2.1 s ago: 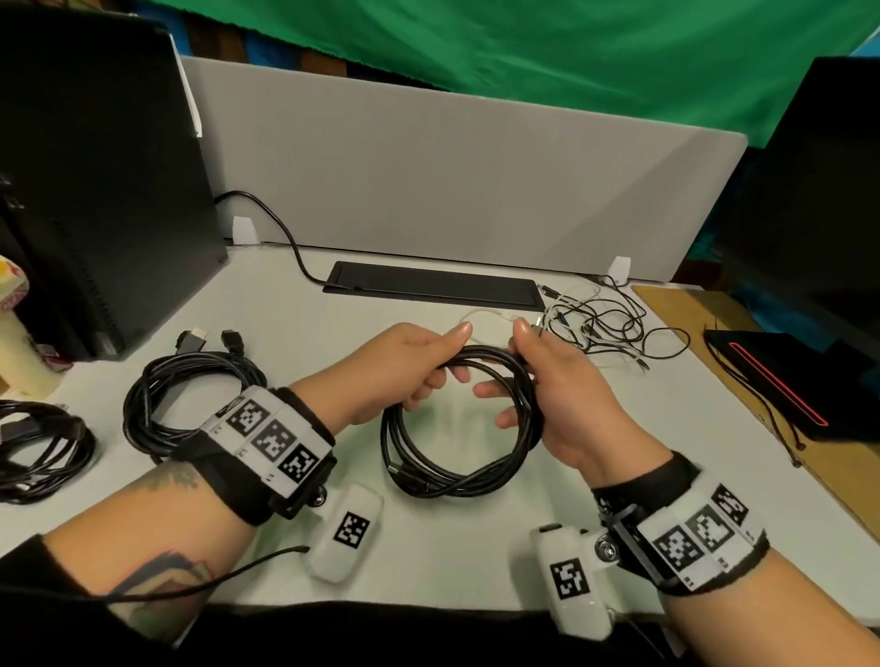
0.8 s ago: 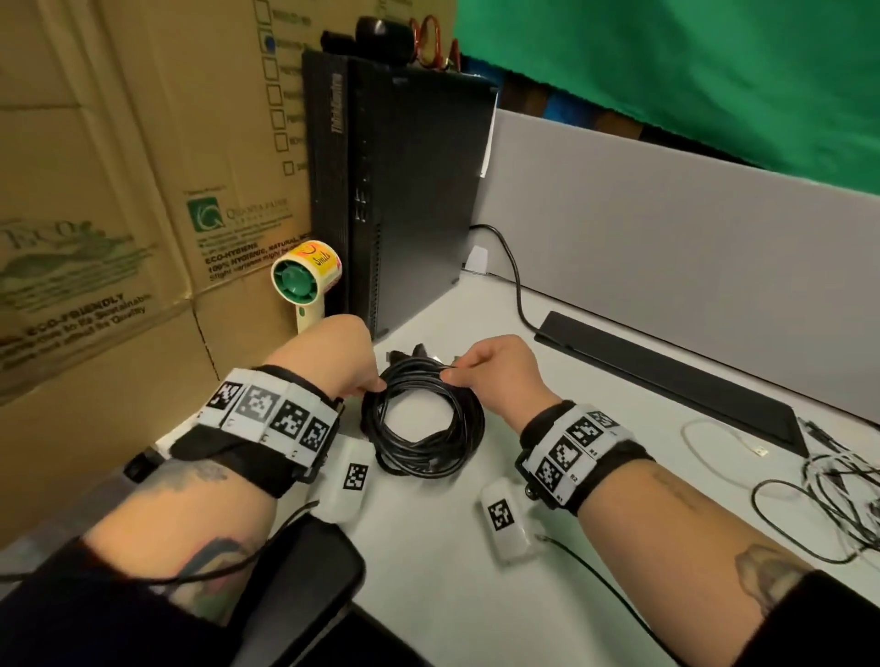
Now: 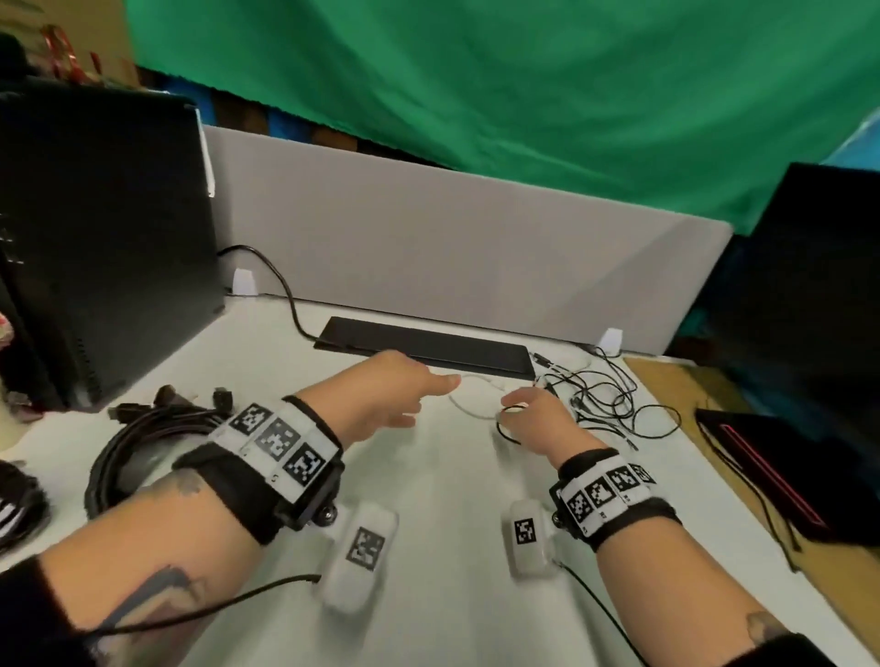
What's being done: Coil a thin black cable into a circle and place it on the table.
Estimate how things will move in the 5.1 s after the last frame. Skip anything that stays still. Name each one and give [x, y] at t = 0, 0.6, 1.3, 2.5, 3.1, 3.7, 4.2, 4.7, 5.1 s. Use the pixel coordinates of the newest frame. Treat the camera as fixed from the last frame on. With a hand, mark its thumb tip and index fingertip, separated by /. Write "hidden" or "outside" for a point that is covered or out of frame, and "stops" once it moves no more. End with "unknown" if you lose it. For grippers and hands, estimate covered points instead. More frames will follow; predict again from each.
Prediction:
thin black cable: [557, 403] [537, 434] [516, 438] [500, 421] [467, 417] [460, 417] [431, 390] [460, 425] [456, 398]
left hand: [461, 375]/[435, 375] [508, 387]/[511, 389] [509, 441]/[502, 454] [515, 425]/[530, 527] [445, 328]/[471, 311] [488, 389]/[513, 371] [435, 336]/[461, 320] [489, 388]/[520, 412] [425, 339]/[474, 366]
right hand: [497, 415]/[498, 404] [541, 481]/[523, 476] [530, 451]/[535, 448] [548, 414]/[584, 475] [479, 477]/[475, 529] [530, 431]/[503, 444] [477, 492]/[451, 505] [531, 423]/[521, 441] [506, 454]/[477, 452]

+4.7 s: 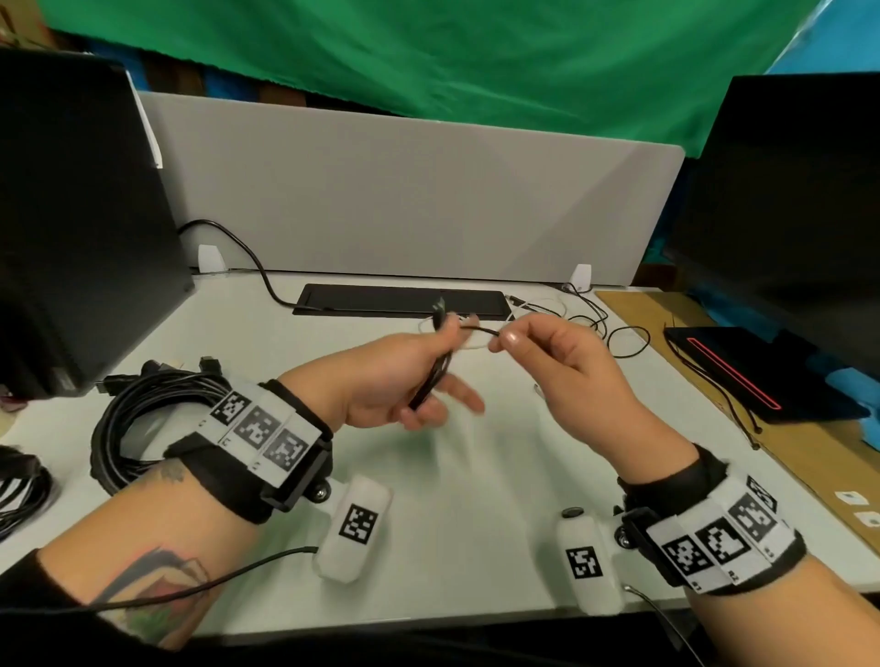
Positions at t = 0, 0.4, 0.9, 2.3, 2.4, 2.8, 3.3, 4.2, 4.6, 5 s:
thin black cable: [441, 358] [435, 331] [447, 381] [402, 317] [386, 302] [435, 378] [429, 378] [464, 380] [473, 375] [481, 374]
left hand: [463, 310]/[495, 333] [396, 273]/[447, 291] [487, 348]/[528, 413] [387, 247]/[436, 262] [362, 243]/[389, 237] [482, 353]/[499, 420] [470, 327]/[482, 332] [489, 330]/[502, 296] [481, 330]/[473, 284] [514, 324]/[502, 290]
right hand: [505, 336]/[498, 354] [486, 365]/[459, 367] [489, 377]/[533, 377] [481, 367]/[464, 389] [474, 375]/[461, 397] [460, 379]/[497, 398] [487, 367]/[470, 368] [444, 416]/[446, 412] [449, 408]/[509, 379] [488, 368]/[480, 350]

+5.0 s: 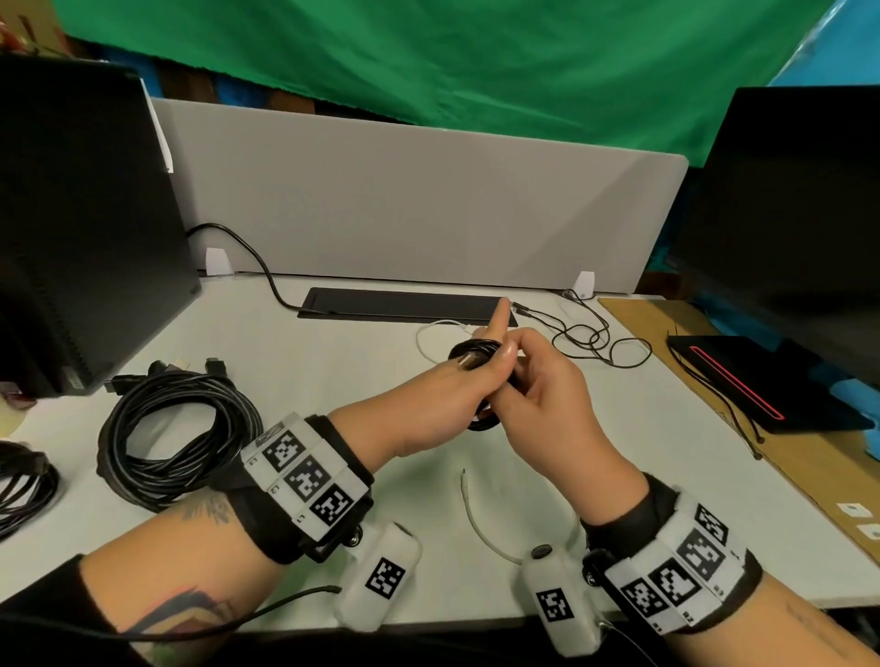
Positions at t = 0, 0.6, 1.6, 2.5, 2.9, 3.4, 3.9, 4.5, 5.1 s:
thin black cable: [483, 380] [459, 387] [459, 364] [480, 367] [465, 380] [507, 373] [480, 362] [408, 369] [365, 399]
left hand: [516, 331]/[505, 297] [484, 330]/[530, 354] [476, 313]/[463, 268] [512, 357]/[509, 400] [502, 364]/[507, 399] [485, 404]/[517, 377] [491, 392]/[493, 375] [407, 356]/[413, 363] [333, 393]/[328, 385]
right hand: [490, 373]/[482, 355] [487, 379]/[457, 380] [478, 389]/[479, 394] [488, 394]/[506, 388] [485, 397]/[502, 399] [515, 376]/[537, 374] [503, 333]/[501, 342] [424, 358]/[420, 364] [372, 399]/[381, 392]

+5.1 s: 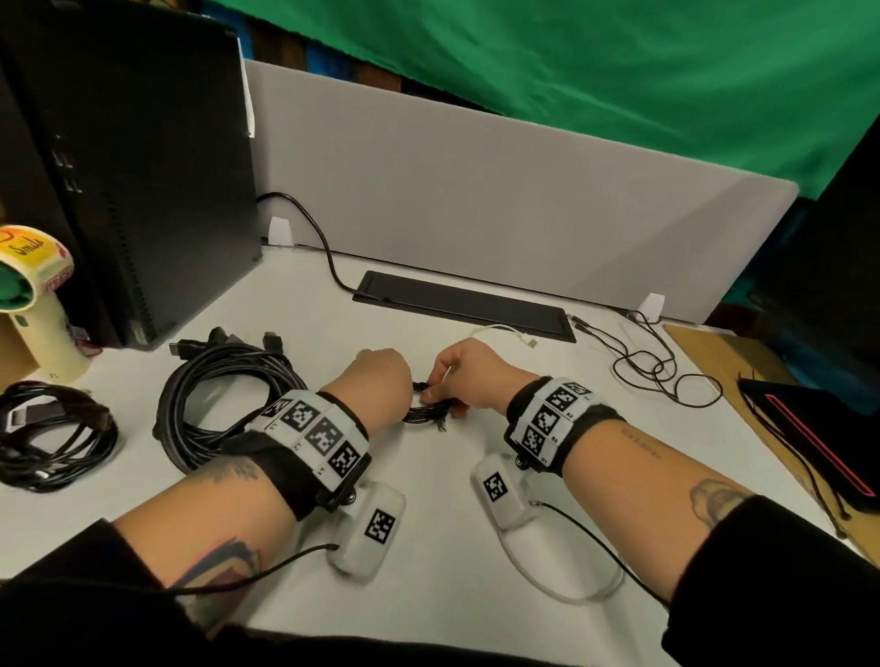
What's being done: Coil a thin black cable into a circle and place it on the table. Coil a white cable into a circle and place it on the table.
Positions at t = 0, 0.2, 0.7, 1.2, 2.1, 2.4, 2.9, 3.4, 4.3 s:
white cable: [536, 578] [536, 578] [536, 578] [536, 578] [572, 482] [563, 457] [617, 435] [630, 455] [598, 443]
left hand: [386, 387]/[380, 377] [388, 394]/[383, 393] [430, 421]/[396, 404] [416, 384]/[403, 391] [489, 501]/[477, 489] [529, 395]/[535, 401] [570, 371]/[580, 372] [612, 400]/[619, 400] [593, 384]/[607, 379]
right hand: [423, 400]/[434, 394] [417, 398]/[425, 393] [451, 422]/[440, 394] [578, 393]/[586, 381] [563, 484]/[561, 459] [564, 524]/[560, 491] [632, 415]/[628, 394] [651, 395]/[650, 382] [641, 396]/[641, 384]

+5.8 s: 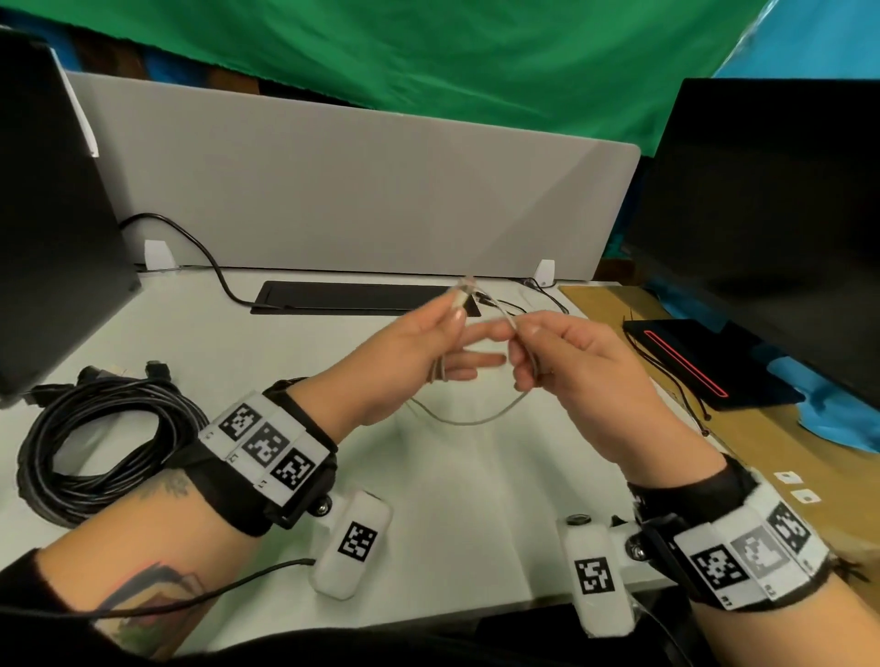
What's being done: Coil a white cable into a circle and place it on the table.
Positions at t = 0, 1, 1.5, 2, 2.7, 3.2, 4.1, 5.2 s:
white cable: [474, 360] [499, 373] [451, 304] [482, 348] [483, 365] [491, 372] [483, 380] [469, 392]
left hand: [462, 307]/[475, 278] [477, 341]/[504, 341] [420, 250]/[475, 250] [464, 284]/[464, 323] [451, 291]/[466, 334] [486, 332]/[494, 350] [447, 317]/[466, 354] [485, 405]/[484, 341]
right hand: [524, 328]/[496, 338] [519, 350]/[516, 360] [455, 402]/[446, 407] [509, 333]/[488, 334] [512, 321]/[470, 334] [530, 338]/[527, 324] [507, 329]/[494, 354] [484, 370]/[478, 364]

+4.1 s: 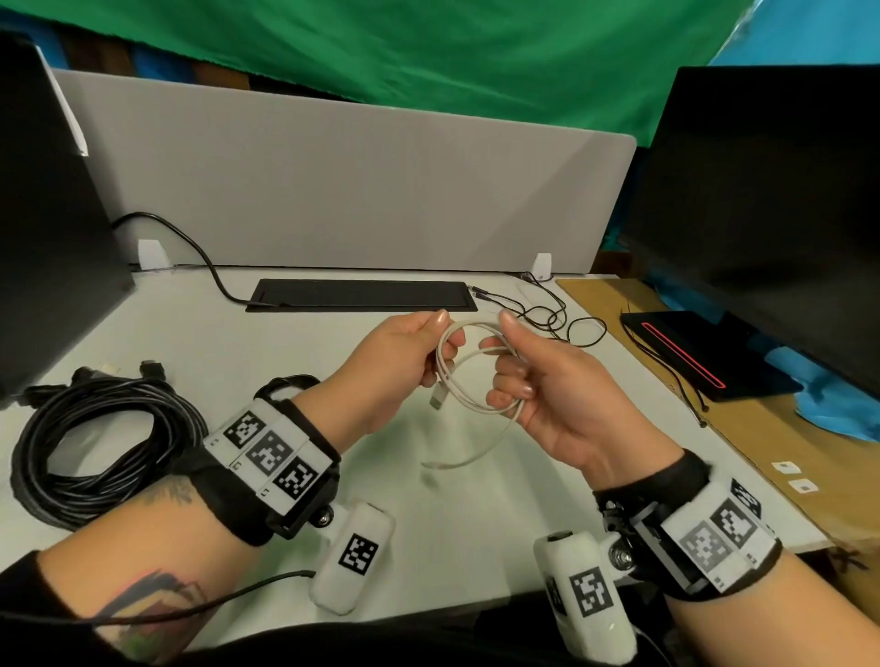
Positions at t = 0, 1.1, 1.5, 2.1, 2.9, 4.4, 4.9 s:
white cable: [477, 374] [464, 387] [460, 405] [465, 402] [479, 383] [483, 341] [489, 342]
left hand: [441, 312]/[460, 349] [479, 399]/[478, 335] [478, 335]/[497, 351] [455, 349]/[440, 332] [469, 331]/[484, 350] [449, 329]/[470, 315] [466, 340]/[484, 329]
right hand: [501, 323]/[488, 348] [478, 364]/[472, 359] [471, 358]/[458, 357] [486, 350]/[474, 371] [503, 329]/[490, 347] [510, 334]/[525, 375] [505, 351]/[492, 358]

